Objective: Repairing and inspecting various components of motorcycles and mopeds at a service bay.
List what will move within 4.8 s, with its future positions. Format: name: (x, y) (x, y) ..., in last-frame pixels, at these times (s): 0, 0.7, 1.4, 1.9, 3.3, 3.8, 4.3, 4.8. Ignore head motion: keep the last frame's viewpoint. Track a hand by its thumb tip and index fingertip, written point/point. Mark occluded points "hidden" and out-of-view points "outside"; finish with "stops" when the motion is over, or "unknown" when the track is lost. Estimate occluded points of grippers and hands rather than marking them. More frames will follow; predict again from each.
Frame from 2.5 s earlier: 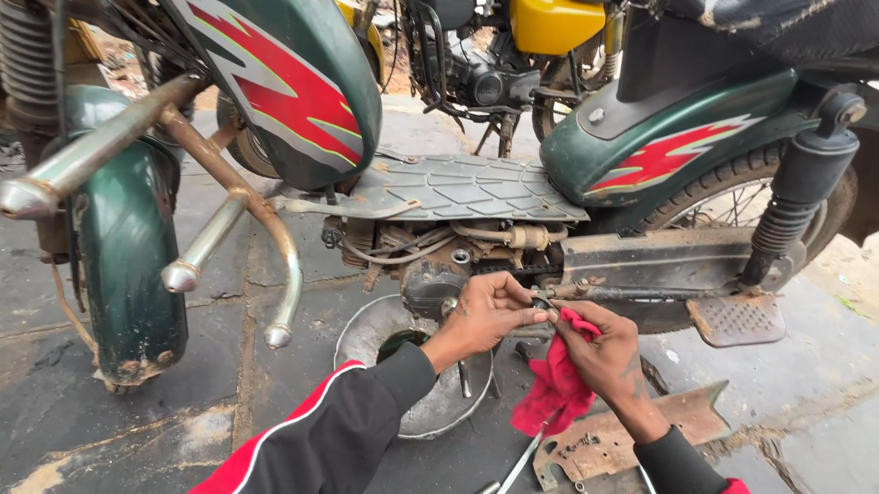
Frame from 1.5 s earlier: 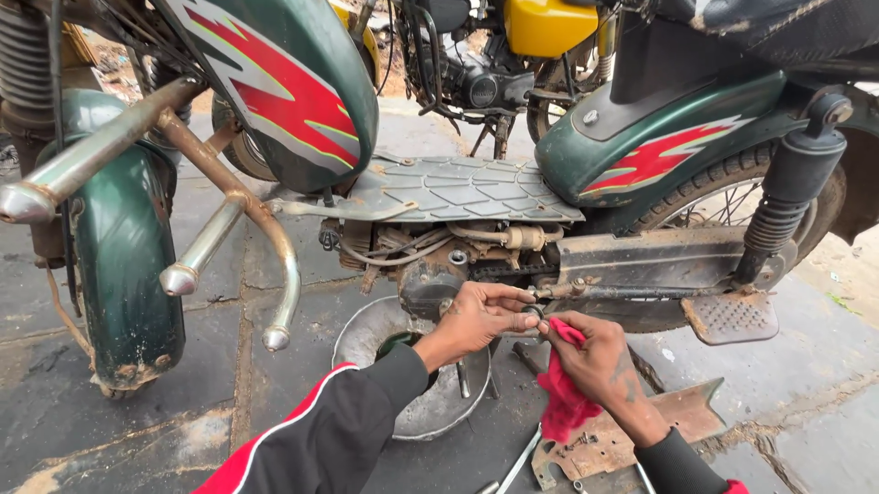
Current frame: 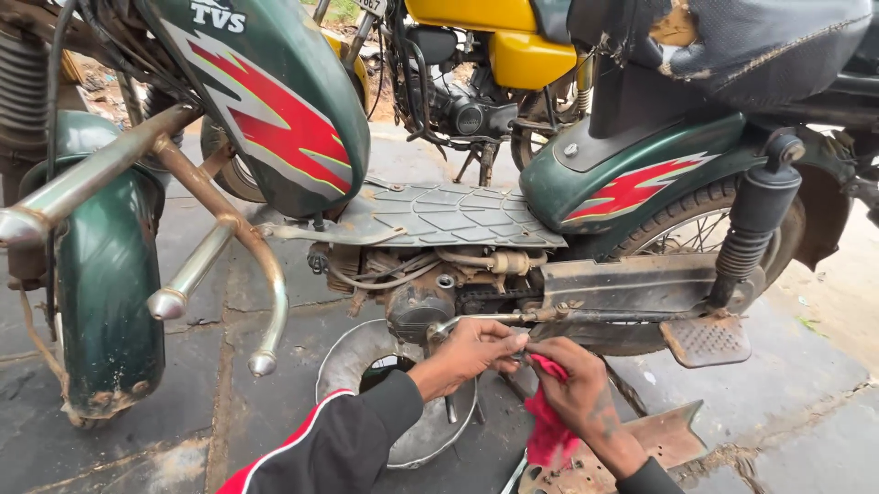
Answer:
red cleaning rag: (549, 419) (562, 405) (590, 392) (540, 405) (549, 407) (520, 446) (541, 376) (521, 362)
black oil dipstick cap: (522, 349) (530, 357) (527, 356) (519, 367) (524, 335) (525, 332) (524, 338) (521, 338)
left hand: (522, 340)/(523, 346) (520, 351)/(523, 348) (511, 348)/(523, 341) (516, 353)/(522, 360) (522, 347)/(526, 327) (521, 338)/(523, 317) (524, 351)/(530, 325) (519, 335)/(532, 323)
right hand: (533, 365)/(531, 344) (575, 337)/(569, 342) (573, 377)/(570, 358) (539, 371)/(529, 350) (539, 344)/(543, 335) (493, 434)/(499, 424) (558, 352)/(552, 359) (550, 345)/(545, 323)

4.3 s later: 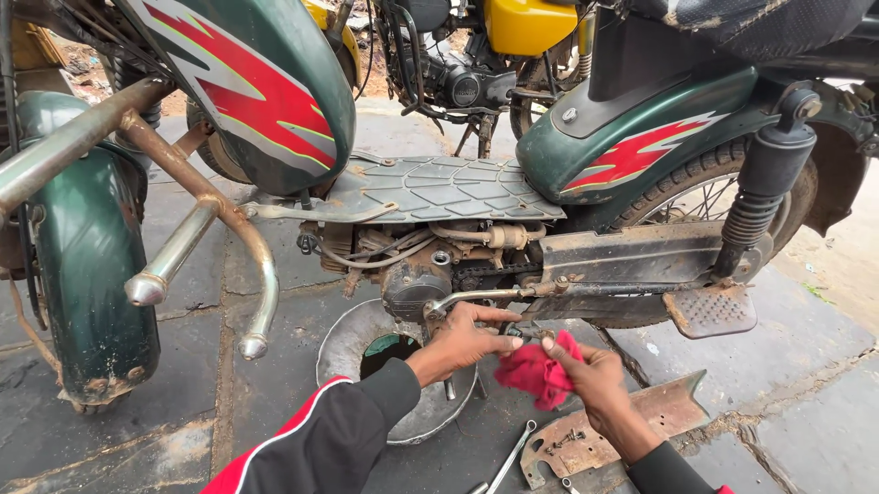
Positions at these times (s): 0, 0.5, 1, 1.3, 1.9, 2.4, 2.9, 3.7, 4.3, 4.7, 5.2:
red cleaning rag: (536, 370) (515, 356) (508, 395) (544, 332) (528, 385) (495, 380) (544, 336) (529, 312) (523, 315) (539, 321) (525, 317)
black oil dipstick cap: (516, 332) (513, 333) (518, 334) (519, 334) (520, 333) hidden hidden hidden hidden (551, 320) hidden
left hand: (517, 345)/(522, 319) (511, 329)/(524, 317) (523, 322)/(515, 330) (522, 313)/(519, 346) (515, 316)/(498, 329) (518, 315)/(514, 327) (536, 340)/(529, 311) (497, 308)/(507, 330) (502, 279)/(499, 297) (518, 320)/(508, 308) (513, 313)/(503, 304)
right hand: (551, 346)/(545, 353) (542, 338)/(537, 317) (535, 337)/(523, 334) (523, 354)/(526, 329) (562, 317)/(550, 327) (526, 344)/(526, 315) (560, 310)/(552, 303) (566, 322)/(553, 297) (571, 310)/(559, 300) (567, 312)/(564, 300) (543, 317)/(533, 301)

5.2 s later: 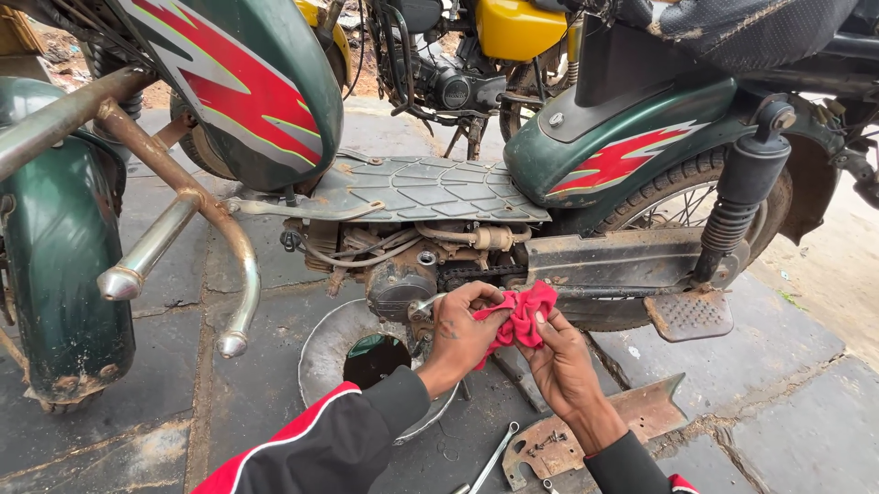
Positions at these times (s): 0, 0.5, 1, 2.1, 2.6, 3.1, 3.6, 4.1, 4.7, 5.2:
red cleaning rag: (522, 314) (527, 312) (527, 318) (544, 322) (529, 315) (521, 328) (520, 329) (523, 358) (557, 398) outside
black oil dipstick cap: hidden hidden hidden hidden hidden (519, 325) (512, 335) (533, 355) (562, 431) (584, 447)
left hand: (511, 309)/(501, 300) (518, 316)/(515, 303) (505, 318)/(506, 306) (537, 347)/(529, 343) (521, 326)/(522, 299) (511, 316)/(514, 315) (508, 322)/(511, 320) (514, 383)/(520, 331) (518, 418)/(528, 387) outside
right hand: (540, 315)/(530, 299) (550, 314)/(540, 298) (546, 318)/(530, 305) (553, 321)/(537, 318) (540, 318)/(525, 311) (525, 332)/(513, 323) (524, 336)/(512, 337) (543, 350)/(524, 348) (567, 416)/(556, 410) (610, 456)/(602, 447)

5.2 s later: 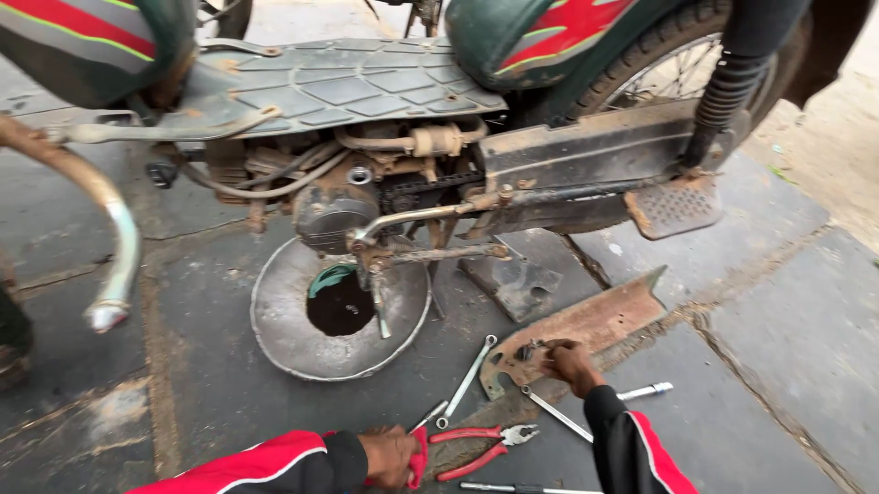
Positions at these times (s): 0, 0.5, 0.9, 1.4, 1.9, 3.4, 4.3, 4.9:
red cleaning rag: (416, 457) outside stops
black oil dipstick cap: (526, 353) (448, 379) stops
chrome kick-start lever: (427, 213) (427, 213) (427, 213) (413, 255) (418, 272) (408, 249) (410, 253) (424, 259)
left hand: (410, 475)/(418, 444) (423, 396)/(423, 381) (393, 337)/(384, 340) (395, 330)/(398, 349) (392, 336)/(395, 360) (384, 327)/(378, 347) (385, 335)/(379, 352) (394, 335)/(390, 360)
right hand: (553, 351)/(545, 345) (479, 280)/(487, 270) (481, 217)/(479, 221) (474, 225)/(485, 229) (468, 252)/(485, 237) (492, 249)/(497, 249) (487, 236)/(490, 237) (492, 261)/(498, 256)

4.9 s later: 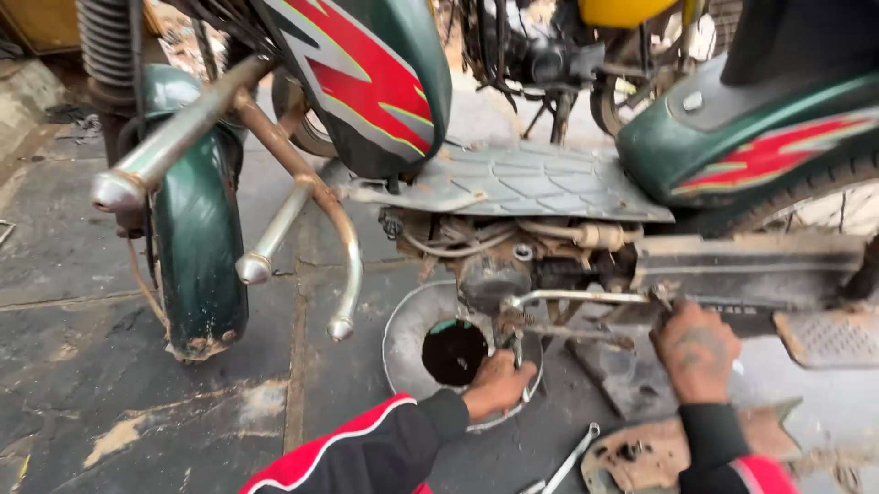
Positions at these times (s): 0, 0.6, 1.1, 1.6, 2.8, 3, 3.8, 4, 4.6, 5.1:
black oil dipstick cap: (629, 451) (629, 451) (629, 451) (629, 451) (629, 451) (654, 422) hidden hidden (537, 281) (534, 275)
chrome kick-start lever: (584, 295) (620, 316) stops
left hand: (533, 358)/(520, 380) (522, 370)/(516, 370) (529, 365)/(516, 374) (528, 363)/(520, 370) (530, 352)/(508, 367) (544, 342)/(520, 362) (555, 322)/(524, 320) (540, 289)/(534, 274) (521, 274)/(528, 251) (523, 264)/(520, 250)
right hand: (659, 324)/(668, 321) (511, 247)/(520, 243) (500, 250)/(508, 257) (499, 256)/(510, 240) (555, 340)/(558, 340) (655, 412)/(668, 414) unknown

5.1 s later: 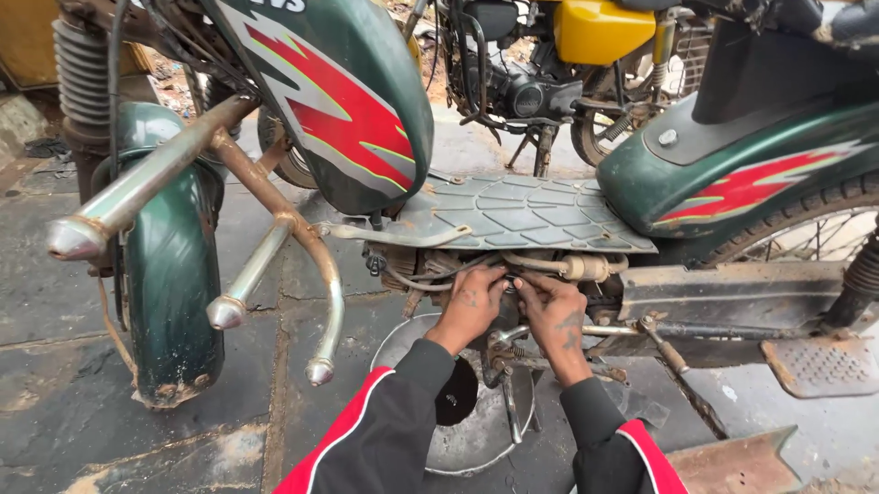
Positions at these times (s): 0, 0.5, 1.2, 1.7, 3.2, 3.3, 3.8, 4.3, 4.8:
right hand: (518, 281)/(522, 275) (514, 279)/(520, 275) (512, 288)/(517, 279) (513, 286)/(519, 272) (511, 299)/(520, 279) stops

